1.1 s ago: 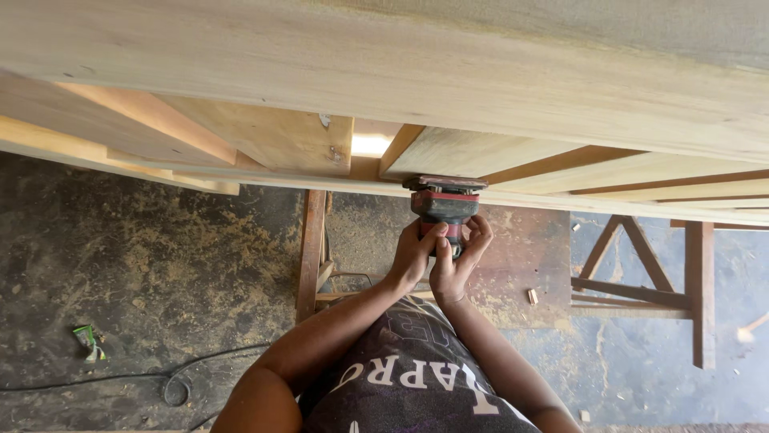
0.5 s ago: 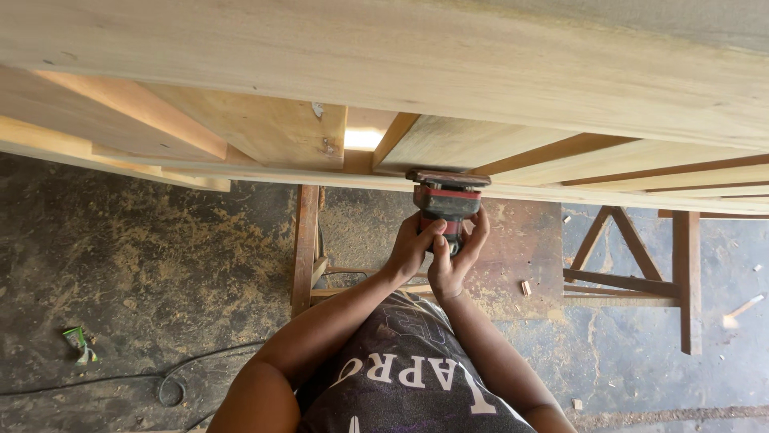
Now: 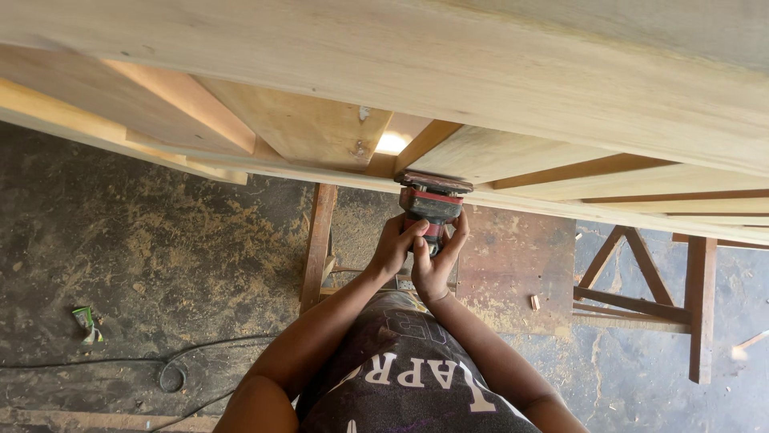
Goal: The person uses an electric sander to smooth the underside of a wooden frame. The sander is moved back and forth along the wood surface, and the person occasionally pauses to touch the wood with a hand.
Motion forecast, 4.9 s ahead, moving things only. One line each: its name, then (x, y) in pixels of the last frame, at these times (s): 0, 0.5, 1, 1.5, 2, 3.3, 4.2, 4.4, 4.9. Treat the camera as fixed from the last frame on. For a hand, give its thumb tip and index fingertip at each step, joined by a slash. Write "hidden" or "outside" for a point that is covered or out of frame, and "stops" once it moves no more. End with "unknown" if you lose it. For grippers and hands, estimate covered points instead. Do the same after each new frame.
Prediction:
red and black electric sander: (430, 204) (435, 209) (422, 205) (473, 216) (430, 212) (434, 207) (445, 211) (478, 216) (431, 209)
left hand: (427, 223)/(432, 225) (426, 229)/(433, 226) (414, 225)/(423, 225) (468, 233)/(469, 232) (420, 229)/(428, 228) (429, 230)/(435, 226) (440, 229)/(446, 228) (473, 233)/(476, 231) (423, 226)/(433, 228)
right hand: (422, 238)/(464, 208) (419, 244)/(465, 213) (408, 240)/(451, 206) (463, 245)/(497, 218) (414, 245)/(457, 213) (422, 248)/(468, 212) (434, 245)/(471, 210) (472, 248)/(505, 214) (418, 240)/(457, 205)

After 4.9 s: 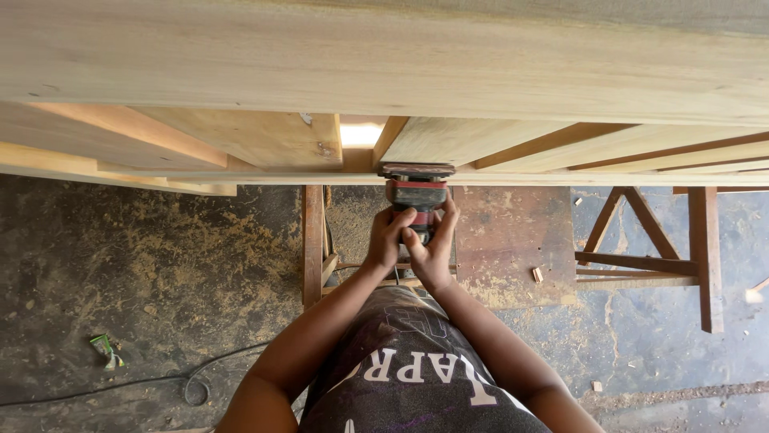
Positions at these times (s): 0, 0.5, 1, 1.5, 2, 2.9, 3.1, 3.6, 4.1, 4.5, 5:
red and black electric sander: (417, 195) (419, 189) (450, 186) (436, 193) (503, 181) (484, 189) (516, 177) (493, 183) (416, 192) (442, 182) (436, 188)
left hand: (411, 213)/(423, 214) (416, 207)/(425, 207) (448, 210)/(456, 208) (436, 211)/(444, 210) (502, 218)/(505, 209) (482, 216)/(489, 207) (510, 217)/(518, 205) (485, 216)/(496, 205) (410, 209)/(421, 205) (432, 207)/(448, 202) (429, 217)/(445, 208)
right hand: (406, 229)/(442, 188) (413, 221)/(449, 182) (449, 230)/(485, 182) (432, 227)/(466, 187) (510, 236)/(545, 178) (486, 230)/(520, 177) (527, 240)/(564, 167) (488, 234)/(533, 172) (404, 225)/(446, 186) (426, 226)/(475, 176) (416, 239)/(474, 182)

